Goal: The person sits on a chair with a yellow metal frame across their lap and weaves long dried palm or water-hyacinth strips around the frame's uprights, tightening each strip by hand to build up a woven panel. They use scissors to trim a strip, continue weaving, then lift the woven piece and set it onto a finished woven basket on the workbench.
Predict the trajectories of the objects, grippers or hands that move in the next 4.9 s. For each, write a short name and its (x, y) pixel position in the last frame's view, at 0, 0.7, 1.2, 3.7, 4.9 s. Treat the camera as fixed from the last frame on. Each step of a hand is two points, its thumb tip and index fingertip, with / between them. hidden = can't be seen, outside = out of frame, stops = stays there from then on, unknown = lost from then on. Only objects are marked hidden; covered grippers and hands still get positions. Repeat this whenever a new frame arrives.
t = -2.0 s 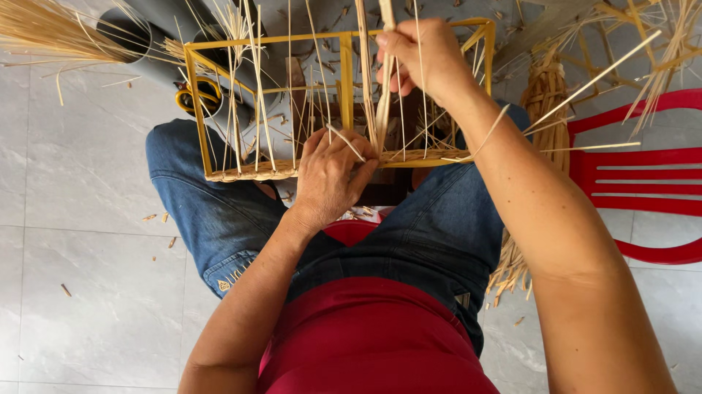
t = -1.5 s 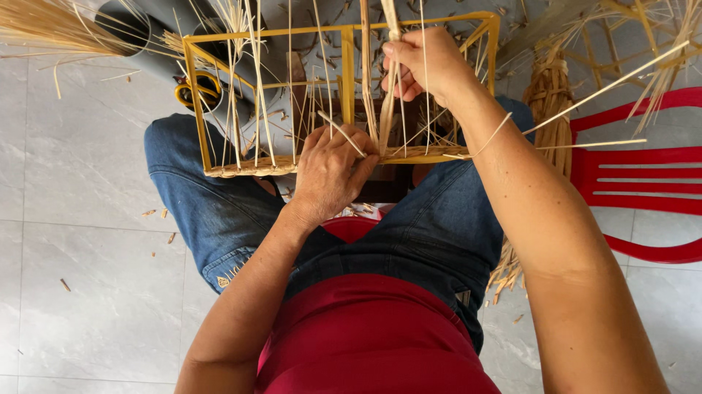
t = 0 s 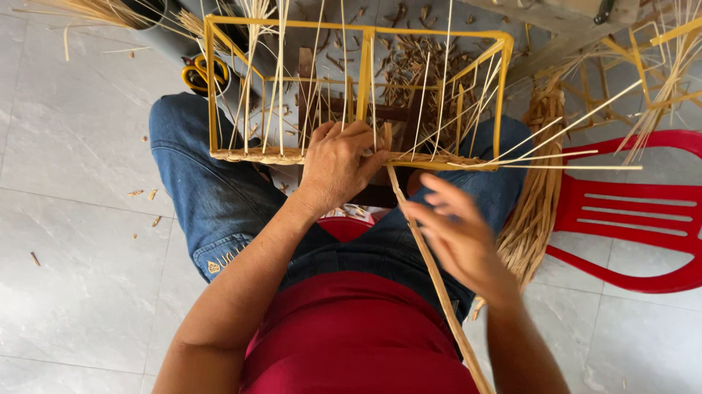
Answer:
long dried weaving strip: (435, 276) (590, 83) (400, 35) (439, 60) (437, 71)
left hand: (385, 156)/(374, 150) (389, 178)/(396, 156) (397, 160)/(390, 159) (412, 165)/(398, 162) (397, 166)/(391, 155)
right hand: (419, 237)/(411, 216) (550, 100)/(516, 105) outside outside/(444, 17) (451, 31)/(443, 47)

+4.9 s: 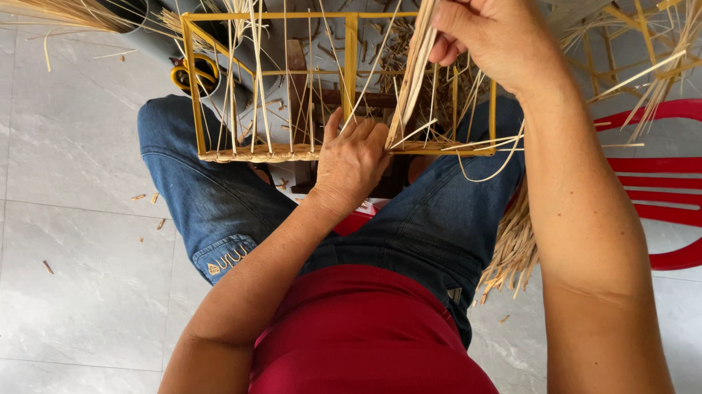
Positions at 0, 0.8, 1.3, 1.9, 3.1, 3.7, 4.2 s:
long dried weaving strip: (420, 49) (395, 69) (395, 161) (471, 250) outside (369, 18) (382, 27)
left hand: (388, 151)/(380, 140) (380, 145)/(375, 136) (382, 143)/(376, 116) (386, 140)/(379, 114) (391, 134)/(375, 135) (388, 121)/(378, 121) (393, 112)/(383, 111)
right hand: (431, 5)/(425, 23) (493, 145)/(481, 146) (419, 219)/(419, 217) (409, 211)/(404, 202) unknown

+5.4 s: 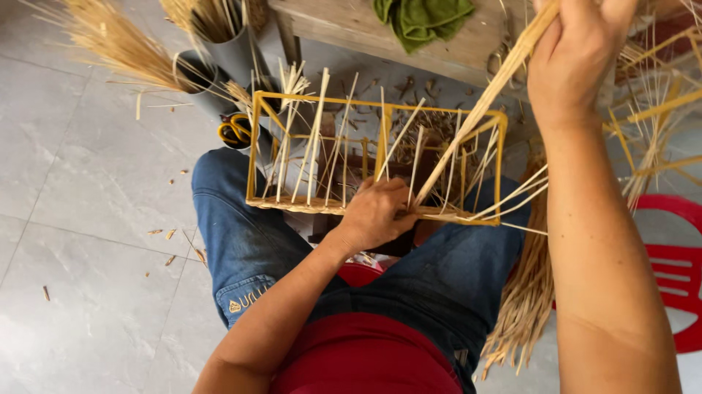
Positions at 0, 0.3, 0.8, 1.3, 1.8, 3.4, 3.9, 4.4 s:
long dried weaving strip: (499, 82) (475, 109) (442, 146) (426, 150) (427, 163) (420, 128) (440, 139) (456, 146)

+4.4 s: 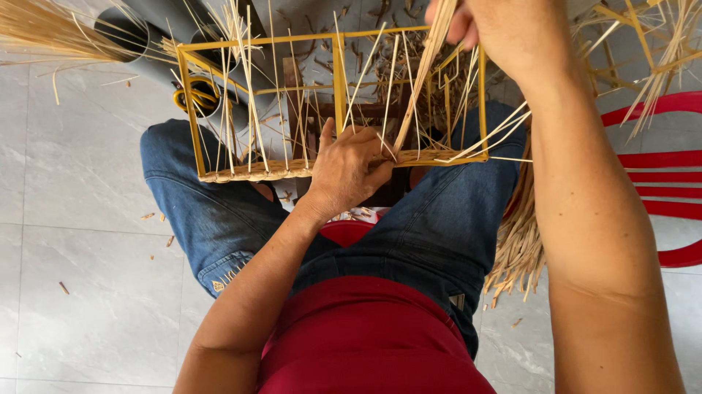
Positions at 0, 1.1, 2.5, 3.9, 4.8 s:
long dried weaving strip: (430, 55) (431, 70) (415, 90) (445, 310) (418, 30)
left hand: (385, 166)/(391, 160) (395, 167)/(385, 156) (391, 159)/(383, 157) (398, 162)/(395, 156) (400, 148)/(389, 143)
right hand: outside/(443, 7) (451, 5)/(435, 28) (444, 159)/(445, 151) (407, 284)/(405, 269) (430, 156)/(423, 168)

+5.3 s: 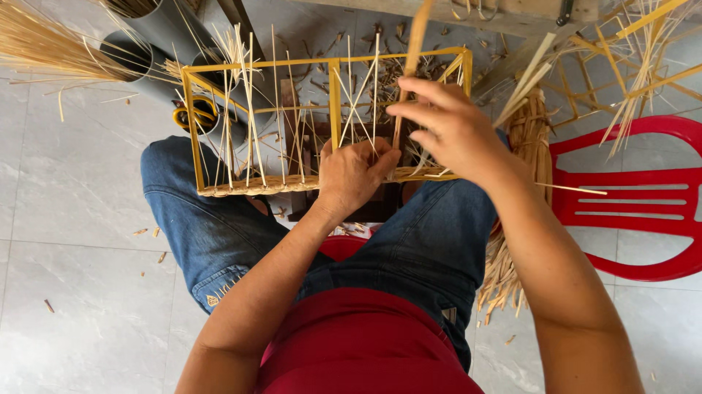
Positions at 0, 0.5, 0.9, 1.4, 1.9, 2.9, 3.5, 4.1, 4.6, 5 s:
long dried weaving strip: (412, 60) (419, 74) (425, 87) (426, 96) (399, 119) (397, 178) (427, 303) (382, 105) (402, 105) (414, 105)
left hand: (398, 155)/(387, 161) (392, 188)/(382, 175) (391, 190)/(382, 175) (388, 182)/(379, 174) (387, 183)/(380, 177) (394, 177)/(376, 175) (396, 174)/(378, 177) (394, 191)/(383, 176) (374, 184)/(364, 164) (400, 185)/(394, 165)

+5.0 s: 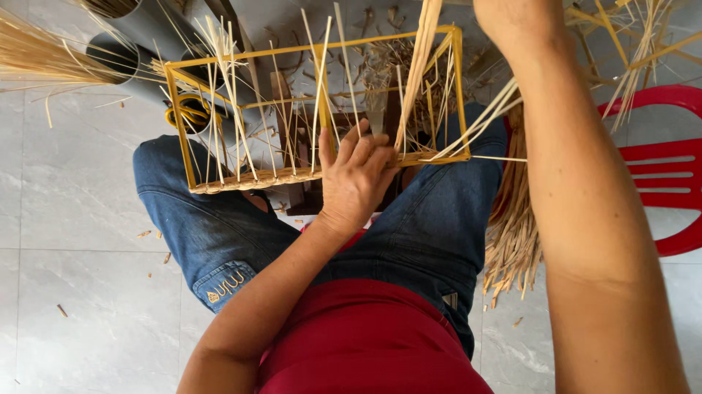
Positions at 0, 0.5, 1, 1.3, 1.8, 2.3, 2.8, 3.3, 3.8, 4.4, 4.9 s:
long dried weaving strip: (404, 83) (417, 83) (412, 97) (400, 110) (425, 214) (409, 269) (484, 140) (360, 54) (364, 39) (426, 56) (454, 59)
left hand: (395, 170)/(388, 149) (395, 165)/(386, 163) (388, 169)/(384, 157) (392, 162)/(388, 160) (396, 160)/(387, 160) (396, 157)/(384, 162) (394, 178)/(395, 159) (397, 152)/(388, 155) (393, 142)/(383, 150) (398, 162)/(397, 159) (395, 160)/(389, 162)

